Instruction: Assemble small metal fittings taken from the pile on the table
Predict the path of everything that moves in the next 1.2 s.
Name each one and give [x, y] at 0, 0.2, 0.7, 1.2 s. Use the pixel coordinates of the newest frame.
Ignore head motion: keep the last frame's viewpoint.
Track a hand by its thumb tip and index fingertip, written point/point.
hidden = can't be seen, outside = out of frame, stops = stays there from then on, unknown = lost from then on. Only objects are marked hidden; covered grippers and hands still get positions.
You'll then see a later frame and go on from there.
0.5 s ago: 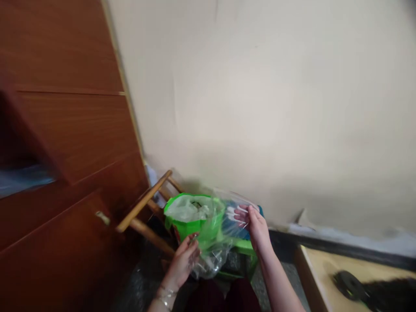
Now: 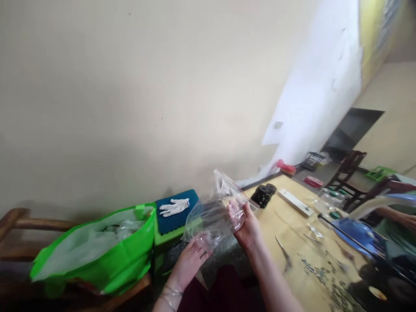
clear plastic bag: [216, 215] [231, 223] [252, 262] outside
left hand: [194, 240]/[201, 233] [217, 247]/[214, 247] [232, 262]/[221, 262] [281, 309]/outside
right hand: [243, 202]/[237, 200] [265, 214]/[257, 212] [289, 282]/[273, 261] outside

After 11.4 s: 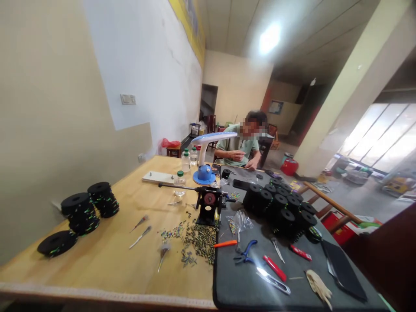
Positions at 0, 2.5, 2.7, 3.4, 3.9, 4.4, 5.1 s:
black foam spool: hidden [212, 288] [200, 304] outside outside [249, 281] [244, 291]

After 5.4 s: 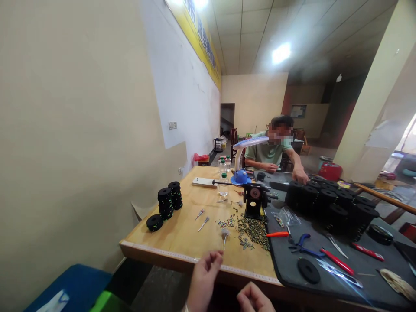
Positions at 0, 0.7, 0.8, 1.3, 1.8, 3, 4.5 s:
orange-handled bundle of wire fittings: [200, 214] [192, 206] [194, 221] outside outside outside outside
left hand: [219, 251]/[219, 255] [198, 208]/[197, 208] [201, 224]/[200, 223] outside outside outside outside

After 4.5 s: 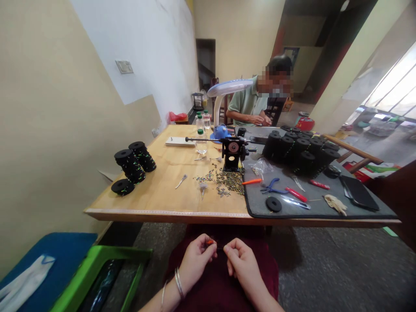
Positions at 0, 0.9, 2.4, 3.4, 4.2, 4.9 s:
orange-handled bundle of wire fittings: [211, 243] [212, 244] [209, 243] [210, 248] [205, 234] [208, 242]
left hand: [220, 244]/[214, 247] [216, 245]/[215, 250] [216, 243]/[215, 246] [215, 253]/[216, 254] [210, 233]/[211, 236] [220, 241]/[217, 248]
right hand: [223, 244]/[227, 254] [220, 248]/[224, 257] [223, 243]/[226, 253] [223, 245]/[227, 252] [226, 256]/[229, 258] [225, 251]/[230, 257]

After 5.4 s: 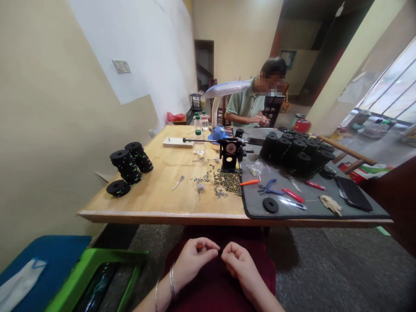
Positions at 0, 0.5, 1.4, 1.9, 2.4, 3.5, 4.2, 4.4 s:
orange-handled bundle of wire fittings: [205, 249] [201, 245] hidden hidden [175, 196] stops
white-handled bundle of wire fittings: [179, 182] [179, 182] [179, 182] [188, 201] [199, 225] [217, 258] stops
left hand: [216, 252]/[217, 249] [214, 245]/[212, 251] [175, 199]/[178, 192] [184, 177]/[180, 177] [204, 219]/[199, 220] [221, 255]/[215, 257] [223, 246]/[217, 249] [221, 245]/[216, 248]
right hand: [222, 254]/[227, 259] [227, 247]/[227, 231] unknown

